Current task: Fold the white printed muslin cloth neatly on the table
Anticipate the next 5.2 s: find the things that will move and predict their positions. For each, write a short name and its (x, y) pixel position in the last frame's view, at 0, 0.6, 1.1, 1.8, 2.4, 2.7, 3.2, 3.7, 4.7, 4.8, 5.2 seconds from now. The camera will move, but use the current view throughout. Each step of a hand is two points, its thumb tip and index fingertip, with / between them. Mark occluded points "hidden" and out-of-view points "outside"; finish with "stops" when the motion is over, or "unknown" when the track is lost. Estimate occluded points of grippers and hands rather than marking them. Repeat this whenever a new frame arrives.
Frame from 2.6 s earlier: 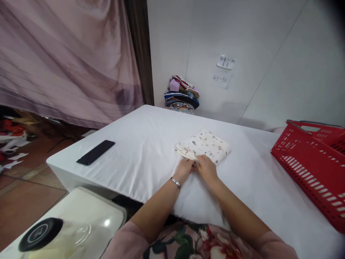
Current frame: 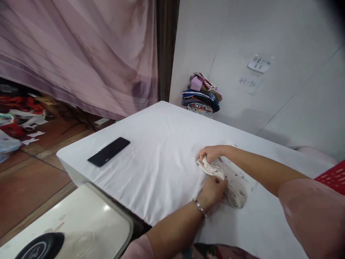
white printed muslin cloth: (229, 175) (229, 175) (229, 175) (231, 176) (229, 175) (228, 175) (227, 173) (228, 170) (233, 166) stops
left hand: (226, 181)/(224, 187) (226, 181)/(224, 188) (226, 182)/(224, 187) (206, 164)/(206, 165) (201, 160)/(200, 157) (201, 162)/(200, 157) (201, 161)/(199, 157) (204, 155)/(202, 159) (202, 157)/(199, 157) stops
right hand: (210, 161)/(203, 164) (210, 160)/(203, 163) (211, 160)/(204, 162) (213, 160)/(200, 158) (210, 160)/(200, 160) (209, 160)/(199, 159) (208, 160)/(200, 157) (207, 159)/(201, 152) (227, 196)/(220, 181) (227, 195)/(221, 183) (216, 173)/(214, 176)

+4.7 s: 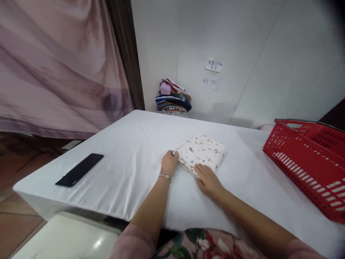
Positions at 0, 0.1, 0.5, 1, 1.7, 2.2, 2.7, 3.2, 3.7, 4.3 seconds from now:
right hand: (199, 179)/(193, 169) (197, 177)/(193, 170) (187, 162)/(187, 165) (182, 158)/(183, 162) (181, 155)/(182, 159) (178, 158)/(180, 159) (180, 156)/(180, 159) (179, 157)/(179, 160) (179, 155)/(181, 158) (176, 158)/(176, 161)

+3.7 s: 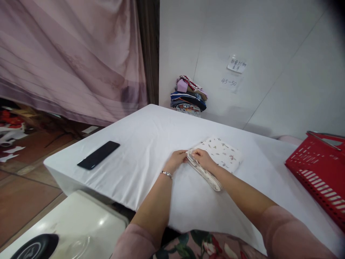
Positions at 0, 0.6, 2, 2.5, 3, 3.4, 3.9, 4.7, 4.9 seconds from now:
white printed muslin cloth: (215, 158) (215, 157) (211, 161) (206, 154) stops
left hand: (188, 154)/(191, 153) (189, 153)/(191, 154) (186, 153)/(184, 149) (185, 154)/(183, 151) (186, 155)/(187, 153) (187, 156)/(190, 153) (190, 153)/(189, 153) (188, 156)/(188, 155) (187, 154)/(186, 154)
right hand: (192, 155)/(194, 158) (189, 158)/(189, 160) (217, 144)/(221, 140) (209, 136)/(209, 133) (203, 136)/(196, 131) (201, 139)/(198, 139) (203, 138)/(201, 139) (202, 133)/(199, 134) (200, 133)/(198, 135)

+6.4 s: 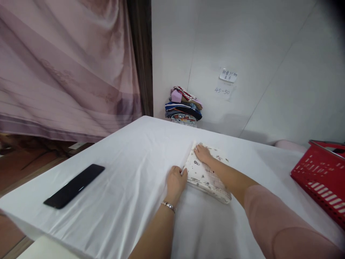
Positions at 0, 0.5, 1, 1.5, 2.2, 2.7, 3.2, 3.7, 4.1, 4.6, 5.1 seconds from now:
left hand: (184, 170)/(183, 176) (185, 168)/(183, 173) (200, 185)/(197, 173) (220, 192)/(224, 186) (220, 195)/(223, 186) (219, 194)/(223, 188) (221, 196)/(224, 189) (221, 198)/(221, 202) (222, 202)/(226, 201) (222, 203)/(225, 199) (223, 208)/(227, 205)
right hand: (195, 150)/(195, 149) (219, 196)/(213, 185) (233, 195)/(230, 184) (228, 200)/(228, 189) (229, 199)/(229, 193) (229, 199)/(228, 191) stops

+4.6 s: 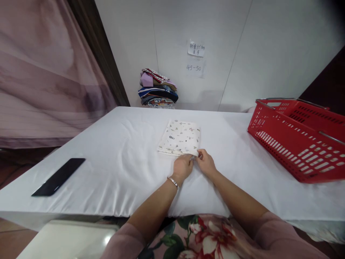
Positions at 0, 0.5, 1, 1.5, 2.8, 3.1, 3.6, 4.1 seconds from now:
left hand: (191, 161)/(194, 158) (192, 164)/(196, 161) (190, 162)/(193, 162) (173, 152)/(176, 148) (169, 151)/(172, 149) (168, 150)/(171, 149) (167, 151)/(170, 149) (166, 149)/(170, 149)
right hand: (197, 158)/(197, 152) (196, 157)/(197, 151) (195, 157)/(196, 151) (196, 157)/(196, 153) (188, 154)/(187, 154) stops

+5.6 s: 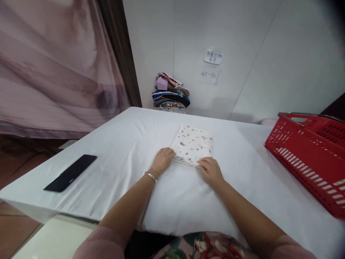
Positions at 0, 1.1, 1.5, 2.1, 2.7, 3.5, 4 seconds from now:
white printed muslin cloth: (193, 145) (190, 146) (185, 147) (185, 150) (182, 154) (191, 144) (192, 145)
left hand: (173, 155)/(176, 155) (192, 163)/(199, 158) (158, 148)/(165, 146) (165, 148)/(159, 144) (166, 138)/(166, 132) (178, 164)/(181, 157) (172, 164)/(177, 157)
right hand: (201, 165)/(197, 164) (206, 135)/(207, 131) (208, 155)/(210, 156) (205, 138)/(208, 134) (207, 149)/(210, 145) (211, 154)/(211, 150) (213, 163)/(208, 160)

